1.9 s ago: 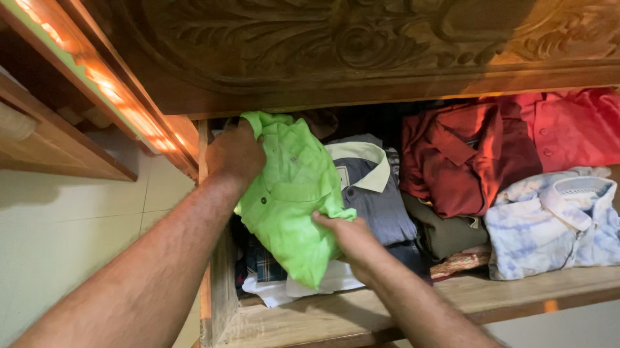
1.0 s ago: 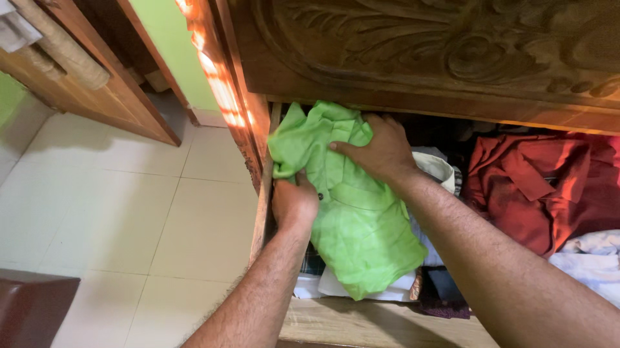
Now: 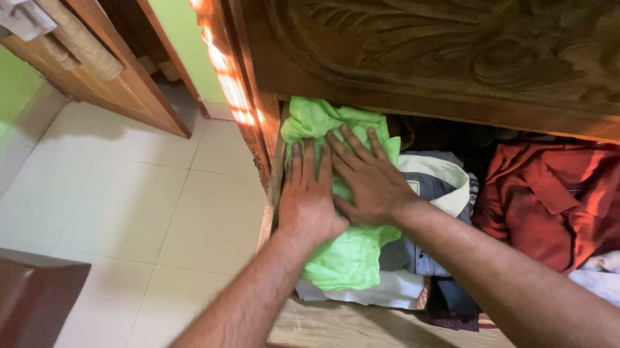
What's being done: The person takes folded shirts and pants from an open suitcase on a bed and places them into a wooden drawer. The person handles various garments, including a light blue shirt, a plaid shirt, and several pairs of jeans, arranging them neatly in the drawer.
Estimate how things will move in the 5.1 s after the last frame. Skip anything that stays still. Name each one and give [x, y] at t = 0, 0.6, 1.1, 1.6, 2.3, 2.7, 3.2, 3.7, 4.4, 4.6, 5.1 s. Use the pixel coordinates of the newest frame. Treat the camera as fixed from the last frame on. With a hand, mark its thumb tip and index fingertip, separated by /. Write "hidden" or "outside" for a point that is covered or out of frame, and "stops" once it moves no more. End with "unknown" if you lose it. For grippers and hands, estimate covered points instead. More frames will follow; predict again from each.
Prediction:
lime green shirt: [341, 193] [348, 187] [347, 188] [340, 154] [308, 136] stops
left hand: [342, 209]/[323, 140] [331, 186]/[319, 100] [334, 187]/[319, 104] [335, 215]/[321, 148] [368, 310]/[319, 256] outside outside outside outside outside outside
right hand: [334, 202]/[325, 144] [326, 154]/[325, 104] [325, 164]/[329, 103] [334, 213]/[344, 142] [369, 306]/[341, 235] outside outside outside outside outside outside

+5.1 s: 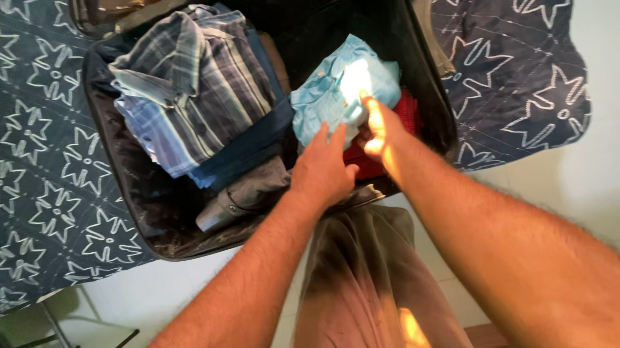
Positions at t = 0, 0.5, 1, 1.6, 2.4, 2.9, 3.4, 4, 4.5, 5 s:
light blue shirt: [344, 92] [347, 87] [401, 144] outside outside outside outside outside outside outside
left hand: [356, 169]/[340, 123] [362, 166]/[337, 137] [353, 121]/[336, 96] outside unknown
right hand: [364, 93]/[357, 104] [369, 101]/[367, 97] [455, 153]/[426, 132] outside outside unknown

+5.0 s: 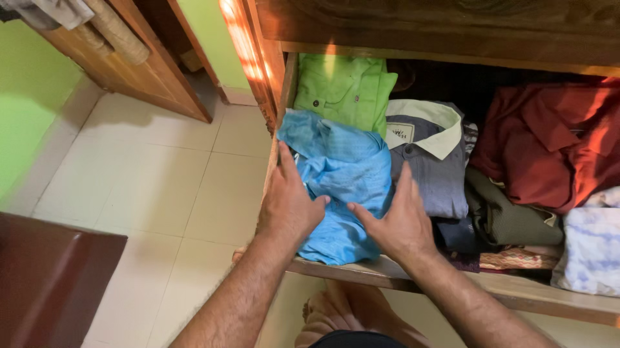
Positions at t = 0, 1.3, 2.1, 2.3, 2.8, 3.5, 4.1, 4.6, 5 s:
left hand: [327, 202]/[276, 143] [334, 214]/[326, 138] [544, 249]/[528, 145] outside outside outside outside outside outside
right hand: [353, 210]/[410, 165] [333, 223]/[342, 149] [525, 249]/outside outside outside outside outside outside outside

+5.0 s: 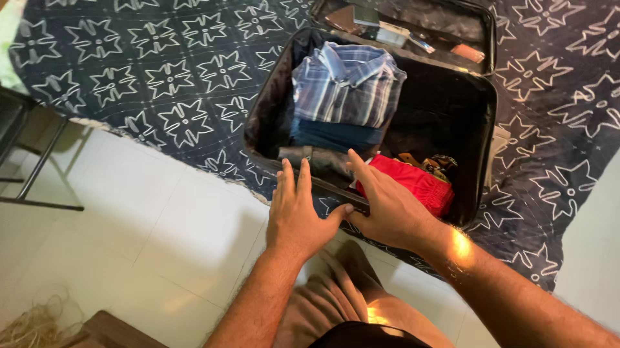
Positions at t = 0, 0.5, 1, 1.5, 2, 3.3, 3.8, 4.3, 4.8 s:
blue plaid shirt: [347, 85] [347, 85] [347, 85] [352, 84] [357, 82] [483, 256] outside outside outside
left hand: [349, 210]/[301, 159] [352, 161]/[320, 126] [323, 103]/[293, 104] [309, 98]/[311, 106] [308, 75]/[332, 99] [455, 169]/[475, 190] outside outside outside
right hand: [344, 216]/[355, 151] [356, 165]/[371, 134] [371, 119]/[376, 136] [379, 102]/[376, 121] [378, 91]/[370, 90] outside/[591, 288] outside outside outside

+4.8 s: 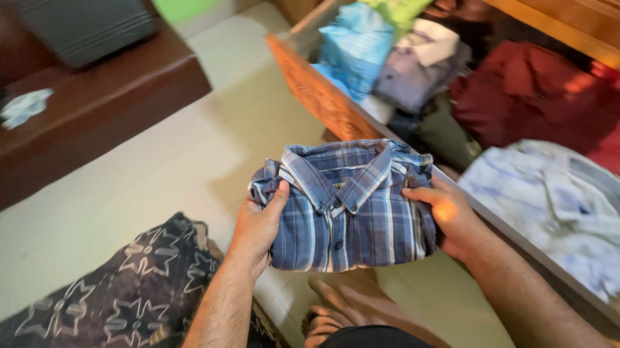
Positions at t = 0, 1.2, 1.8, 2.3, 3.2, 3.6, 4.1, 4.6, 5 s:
blue plaid shirt: [344, 208] [573, 221] [568, 220] [549, 222] [511, 172] stops
left hand: [285, 183]/[287, 183] [537, 178]/[510, 153] [535, 241]/[597, 169] [506, 234]/[573, 171] [477, 180]/[432, 128] [341, 272]/[285, 250] outside outside outside
right hand: [407, 192]/[396, 180] outside [569, 280]/outside [549, 277]/[609, 205] [488, 183]/[505, 117] [353, 268]/[326, 218] outside outside outside

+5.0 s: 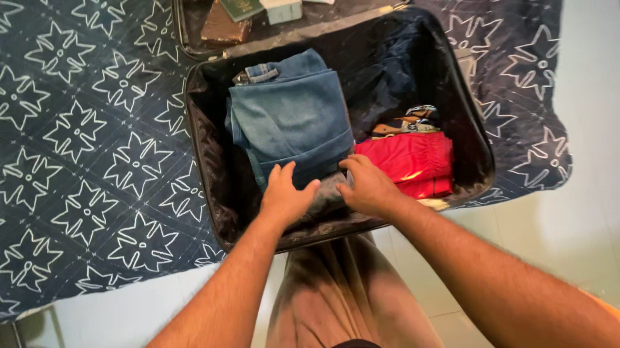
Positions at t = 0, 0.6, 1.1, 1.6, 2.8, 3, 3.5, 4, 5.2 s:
folded blue jeans: [291, 121] [291, 121] [291, 121] [289, 131] [527, 296] outside outside outside outside
left hand: [316, 183]/[289, 162] [296, 165]/[275, 153] [279, 177]/[258, 175] [263, 172]/[265, 188] [531, 201]/[524, 223] outside/[587, 327] outside outside outside
right hand: [340, 186]/[343, 163] [332, 126]/[354, 116] [326, 123]/[353, 113] [306, 150]/[309, 137] outside outside outside outside outside

